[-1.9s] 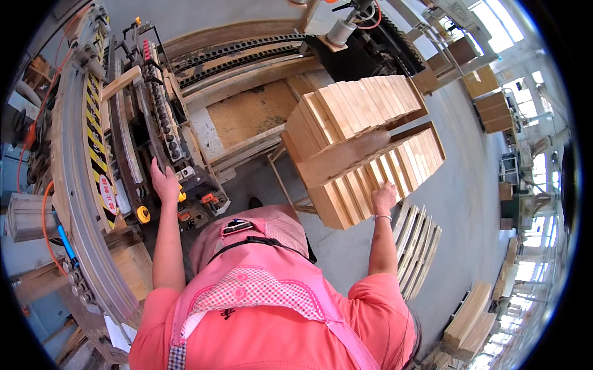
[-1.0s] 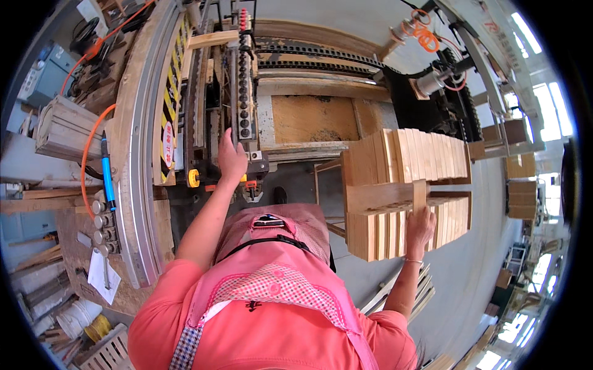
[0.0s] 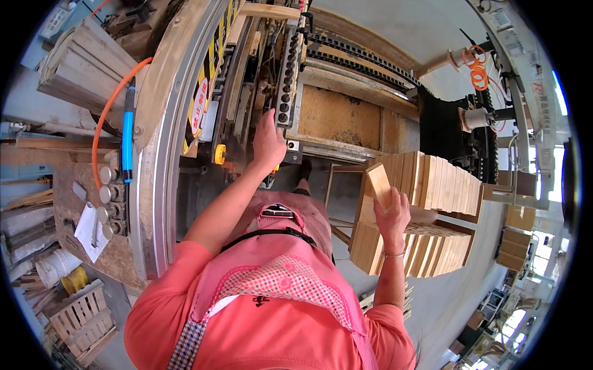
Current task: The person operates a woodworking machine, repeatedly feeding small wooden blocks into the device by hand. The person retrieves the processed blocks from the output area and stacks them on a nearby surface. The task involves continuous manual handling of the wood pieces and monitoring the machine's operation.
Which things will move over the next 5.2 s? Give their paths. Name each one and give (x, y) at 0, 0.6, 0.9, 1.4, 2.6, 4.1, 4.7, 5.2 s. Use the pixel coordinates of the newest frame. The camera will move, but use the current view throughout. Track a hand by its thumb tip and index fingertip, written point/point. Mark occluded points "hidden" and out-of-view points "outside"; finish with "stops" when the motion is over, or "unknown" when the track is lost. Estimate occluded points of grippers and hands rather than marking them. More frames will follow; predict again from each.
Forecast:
small light wooden block: (271, 11) (271, 11) (271, 11) (257, 17) (277, 116) (277, 135) stops
small light wooden block: (381, 187) (342, 77) (267, 13) (259, 16) (293, 35) (262, 18) (257, 17) (256, 18)
left hand: (279, 132)/(271, 111) (275, 137)/(268, 117) (275, 140)/(263, 127) (278, 141)/(264, 130) (286, 118)/(275, 111) (288, 136)/(284, 127) stops
right hand: (379, 203)/(392, 188) (354, 88)/(358, 72) (283, 22)/(284, 13) (278, 23)/(278, 17) (308, 48)/(309, 37) (277, 26)/(284, 18) (270, 25)/(277, 18) (268, 25)/(276, 19)

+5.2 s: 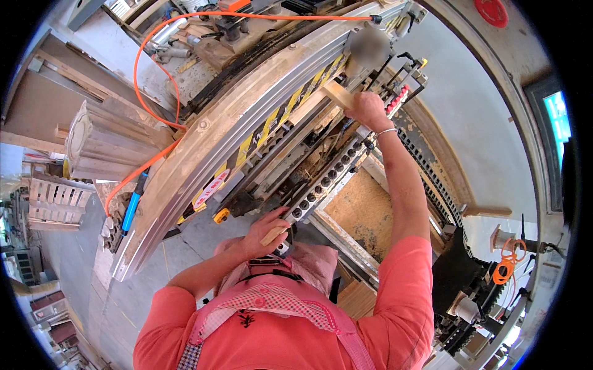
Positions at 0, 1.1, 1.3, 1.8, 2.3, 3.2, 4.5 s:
small light wooden block: (273, 235) (273, 237) (275, 235) (235, 253) (161, 224) (176, 197) hidden
small light wooden block: (340, 96) (341, 97) (341, 95) (349, 94) (371, 114) hidden (357, 106)
left hand: (285, 234)/(288, 225) (286, 235)/(289, 226) (287, 236)/(292, 223) (234, 253)/(238, 232) (156, 223)/(153, 217) (175, 199)/(171, 194) (225, 245)/(226, 239)
right hand: (347, 110)/(360, 107) (348, 112)/(359, 107) (349, 111)/(358, 105) (350, 103)/(360, 92) (378, 149)/(389, 138) (387, 238)/(395, 226) (364, 127)/(376, 116)

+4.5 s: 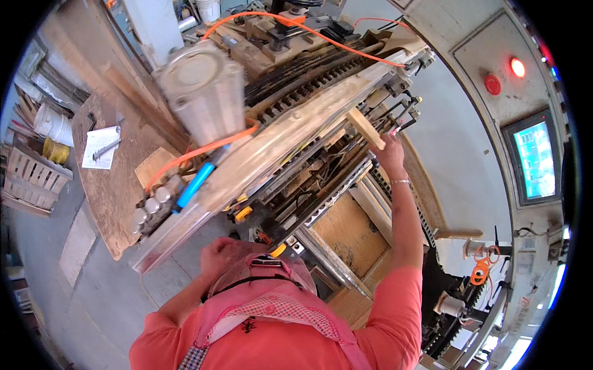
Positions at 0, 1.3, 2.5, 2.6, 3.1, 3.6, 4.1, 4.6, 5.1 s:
small light wooden block: (366, 129) (356, 118) (356, 117) (356, 117) (368, 124) stops
small light wooden block: hidden hidden hidden hidden hidden hidden outside outside (383, 333)
left hand: (230, 248)/(229, 241) (291, 237)/(286, 222) (289, 236)/(286, 222) (289, 234)/(287, 220) (288, 226)/(293, 209) (285, 216)/(292, 197) (284, 213)/(291, 195) (285, 214)/(291, 197) (288, 223)/(294, 206)
right hand: (371, 147)/(381, 139) (359, 130)/(369, 129) (358, 130)/(368, 127) (357, 130)/(368, 126) (327, 217)/(335, 209) (305, 339)/(311, 342) outside outside (370, 342)/(383, 342)

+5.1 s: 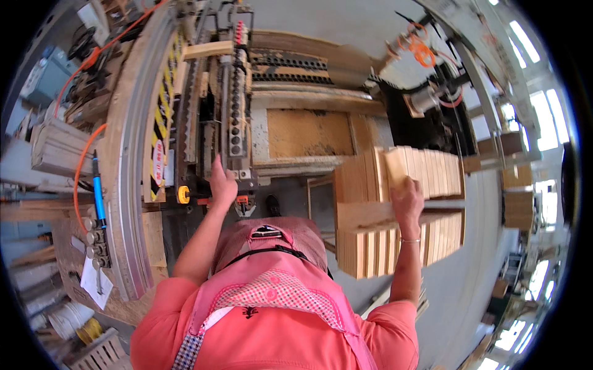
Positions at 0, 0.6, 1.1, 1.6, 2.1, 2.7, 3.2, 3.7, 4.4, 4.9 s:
small light wooden block: (208, 50) (208, 50) (199, 56) (212, 104) (208, 129) (211, 159) (221, 162) (223, 165) (221, 163) (226, 162)
small light wooden block: (397, 171) (209, 52) (204, 54) (220, 97) (218, 107) (203, 61) (202, 57) stops
left hand: (227, 170)/(218, 155) (229, 180)/(218, 168) (233, 169)/(219, 158) (232, 104)/(225, 99) (227, 130)/(212, 121) (222, 156)/(218, 152) (239, 162)/(231, 158) stops
right hand: (395, 189)/(406, 178) (225, 56)/(228, 47) (221, 57)/(221, 50) (244, 102)/(233, 90) (243, 106)/(232, 104) (217, 66)/(219, 56) (214, 62)/(219, 51) (209, 62)/(217, 52) stops

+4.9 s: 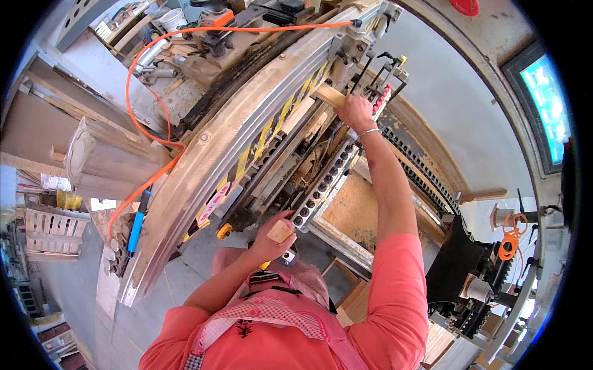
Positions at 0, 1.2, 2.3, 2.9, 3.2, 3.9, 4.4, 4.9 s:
small light wooden block: (282, 232) (263, 242) (161, 237) (171, 219) (174, 217) (166, 220) (159, 222) (157, 220)
small light wooden block: (331, 96) (329, 96) (340, 113) stops
left hand: (292, 235)/(289, 227) (271, 236)/(270, 233) (158, 240)/(158, 237) (169, 220)/(167, 218) (171, 219)/(170, 218) (176, 234)/(175, 231) (167, 235)/(168, 236) (171, 233)/(169, 231)
right hand: (336, 109)/(349, 105) (331, 107)/(343, 103) (355, 119)/(362, 105) (393, 232)/(398, 228) (393, 248)/(397, 244) (375, 304)/(382, 302) (375, 307)/(377, 304) (374, 288)/(377, 284)

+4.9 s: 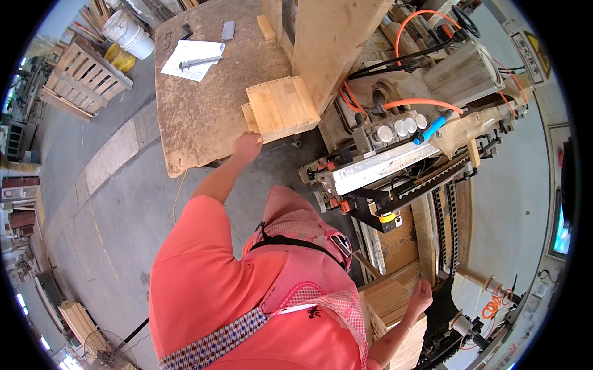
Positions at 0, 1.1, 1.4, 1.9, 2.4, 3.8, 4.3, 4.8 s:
small light wooden block: (473, 153) (473, 153) (473, 153) (473, 153) (473, 153) (467, 139) (438, 193) (419, 202)
small light wooden block: hidden hidden hidden (347, 363) (349, 366) (464, 139) (437, 200) (455, 176)
left hand: (260, 142)/(258, 139) (261, 180)/(266, 178) (306, 189)/(312, 189) (338, 213)/(341, 214) (340, 207)/(343, 208) (411, 200)/(414, 195) (432, 209)/(434, 196) (413, 200)/(417, 193)
right hand: (420, 282)/(422, 281) (400, 312)/(401, 312) (369, 363)/(370, 365) (337, 366)/outside (338, 368)/outside (467, 157)/(471, 155) (433, 222)/(436, 209) (451, 199)/(457, 194)

